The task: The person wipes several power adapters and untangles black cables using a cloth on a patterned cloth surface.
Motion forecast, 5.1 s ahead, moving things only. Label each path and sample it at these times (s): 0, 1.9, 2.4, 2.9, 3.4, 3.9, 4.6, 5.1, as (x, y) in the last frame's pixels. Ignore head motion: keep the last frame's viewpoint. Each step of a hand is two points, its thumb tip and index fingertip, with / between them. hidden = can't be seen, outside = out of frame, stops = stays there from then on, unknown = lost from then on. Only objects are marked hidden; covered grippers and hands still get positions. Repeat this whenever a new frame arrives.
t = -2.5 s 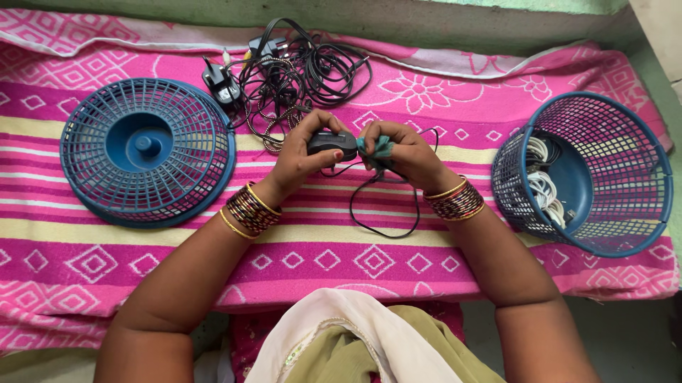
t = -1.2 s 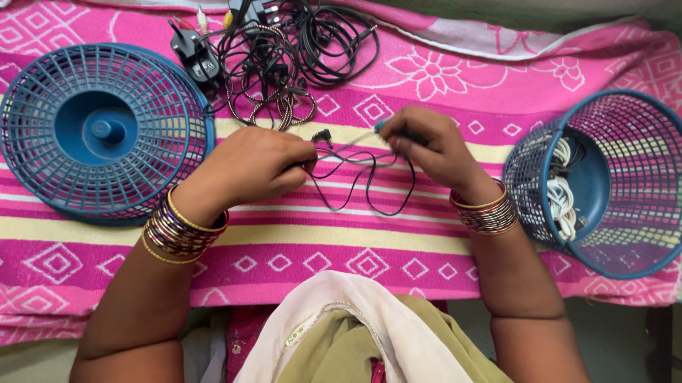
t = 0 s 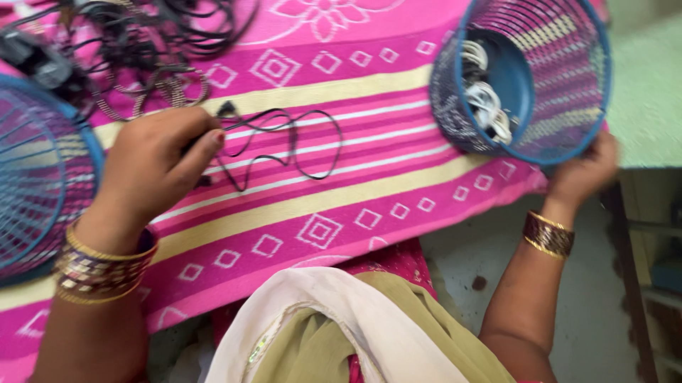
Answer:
black power adapter with thin cable: (211, 157) (144, 268) (233, 172) (242, 171) (275, 184) (158, 175) (130, 184) (130, 198)
left hand: (220, 138)/(212, 137) (158, 266)/(150, 270) (247, 174)/(239, 165) (248, 172)/(241, 164) (269, 191)/(258, 190) (229, 173)/(222, 168) (234, 176)/(232, 178) (252, 188)/(253, 184)
right hand: (580, 131)/(584, 130) (324, 59)/(307, 5) (271, 161)/(271, 155) (293, 155)/(294, 156) (285, 184)/(287, 174) (287, 158)/(292, 151) (299, 140)/(304, 133) (297, 155)/(299, 150)

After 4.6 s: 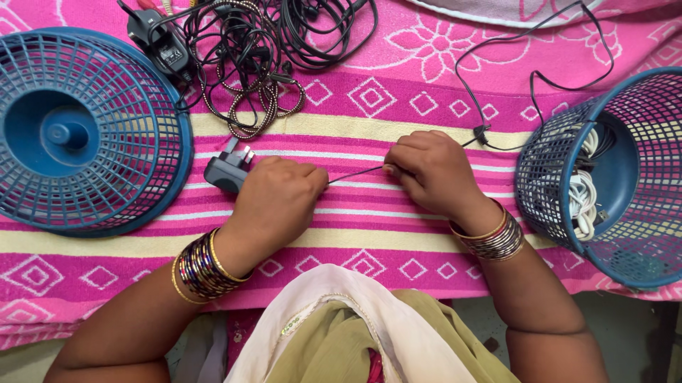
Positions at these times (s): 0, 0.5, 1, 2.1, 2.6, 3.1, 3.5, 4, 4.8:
black power adapter with thin cable: (226, 172) (224, 187) (220, 185) (228, 183) (220, 172) (224, 163) (214, 177) (220, 172) (213, 165)
left hand: (317, 190)/(314, 191) (332, 208)/(334, 205) (332, 180)/(332, 164) unknown
right hand: (387, 172)/(394, 166) (382, 187)/(386, 183) (372, 172)/(380, 169) (383, 163)/(387, 160) (377, 153)/(383, 150) (372, 147)/(381, 147) (373, 149)/(383, 146) (378, 164)/(384, 157) (385, 170)/(394, 162)

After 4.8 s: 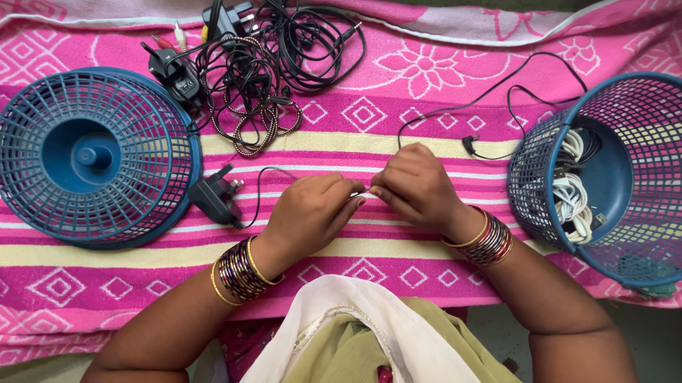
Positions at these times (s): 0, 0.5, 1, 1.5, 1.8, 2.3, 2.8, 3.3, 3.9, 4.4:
black power adapter with thin cable: (213, 198) (206, 206) (207, 203) (200, 206) (189, 206) (201, 204) stops
left hand: (362, 201)/(357, 192) (348, 207)/(330, 210) (346, 187)/(341, 180) (348, 208)/(339, 207) (305, 166)/(295, 170) (318, 190)/(320, 189) (345, 209)/(341, 200) (349, 224)/(342, 219) (350, 220)/(342, 214) (327, 197)/(312, 199)
right hand: (370, 192)/(378, 185) (390, 170)/(394, 176) (373, 199)/(377, 196) (371, 194)/(376, 191) (405, 154)/(410, 158) (377, 178)/(374, 165) (367, 202)/(375, 199) (360, 225)/(367, 218) (360, 212)/(367, 208) (373, 205)/(382, 202)

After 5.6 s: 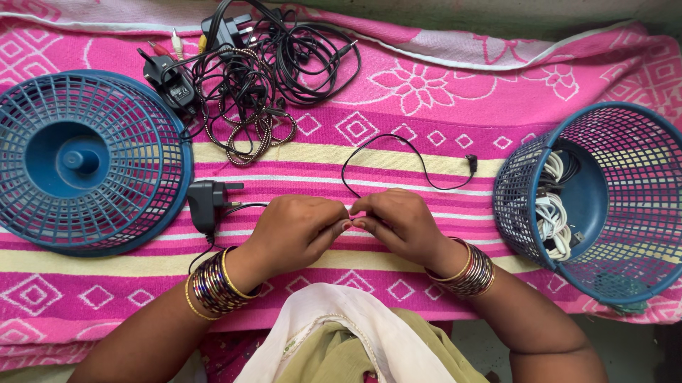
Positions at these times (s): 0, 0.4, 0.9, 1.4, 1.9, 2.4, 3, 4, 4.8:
left hand: (347, 226)/(335, 222) (355, 256)/(341, 249) (343, 216)/(337, 215) (347, 224)/(341, 217) (348, 231)/(338, 226) (334, 205)/(329, 204) (334, 209)/(339, 195) (286, 162)/(285, 158) (267, 193)/(278, 194)
right hand: (356, 225)/(357, 214) (367, 245)/(371, 250) (361, 216)/(359, 209) (361, 229)/(366, 231) (356, 230)/(363, 231) (393, 191)/(397, 202) (376, 202)/(376, 205) (487, 288)/(444, 290) (478, 140)/(404, 124)

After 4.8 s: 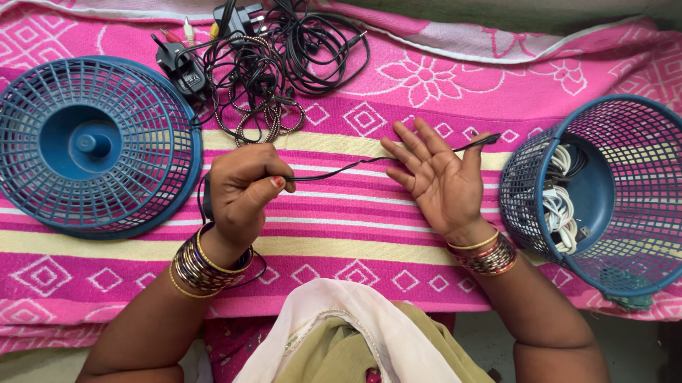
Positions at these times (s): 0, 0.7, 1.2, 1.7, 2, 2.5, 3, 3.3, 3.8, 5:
black power adapter with thin cable: (209, 198) (225, 197) (227, 198) (244, 209) (245, 207) (238, 208) (243, 205) stops
left hand: (277, 183)/(287, 185) (348, 213)/(346, 211) (354, 228)/(349, 224) (343, 191)/(338, 186) (360, 215)/(355, 204) (339, 194)/(331, 198) (341, 188)/(351, 178) (359, 221)/(348, 214) (343, 208)/(336, 212) (349, 192)/(343, 191)
right hand: (489, 135)/(413, 118) (379, 206)/(369, 180) (362, 228)/(370, 220) (392, 195)/(397, 198) (367, 209)/(374, 205) (397, 187)/(406, 189) (384, 196)/(392, 197) (368, 216)/(373, 212) (398, 189)/(409, 188) (389, 188)/(398, 179)

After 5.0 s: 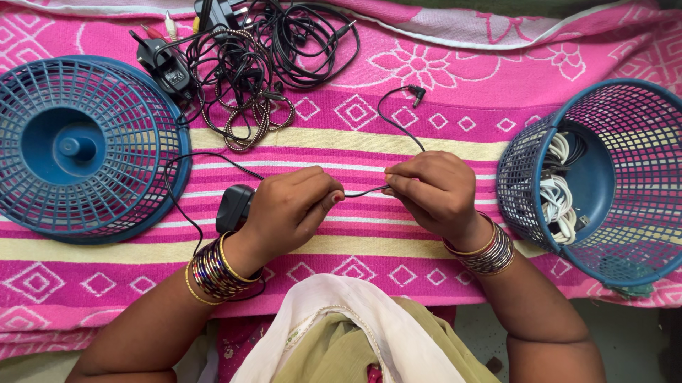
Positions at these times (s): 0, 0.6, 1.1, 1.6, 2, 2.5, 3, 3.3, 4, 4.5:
black power adapter with thin cable: (234, 209) (240, 209) (235, 204) (241, 204) (241, 209) (242, 209) (238, 208) (229, 230) (240, 225) (251, 197)
left hand: (340, 195)/(335, 194) (358, 232)/(351, 223) (348, 211)/(340, 207) (358, 219)/(353, 208) (344, 228)/(349, 213) (361, 231)/(348, 218) (356, 238)/(344, 237) (365, 260)/(359, 257) (344, 164)/(338, 156) (329, 163)/(324, 158)
right hand: (382, 190)/(391, 180) (380, 251)/(383, 253) (386, 222)/(384, 221) (370, 216)/(371, 212) (369, 230)/(369, 222) (370, 218)/(373, 210) (381, 209)/(378, 201) (399, 213)/(406, 214) (395, 207)/(378, 216) (386, 186)/(376, 174)

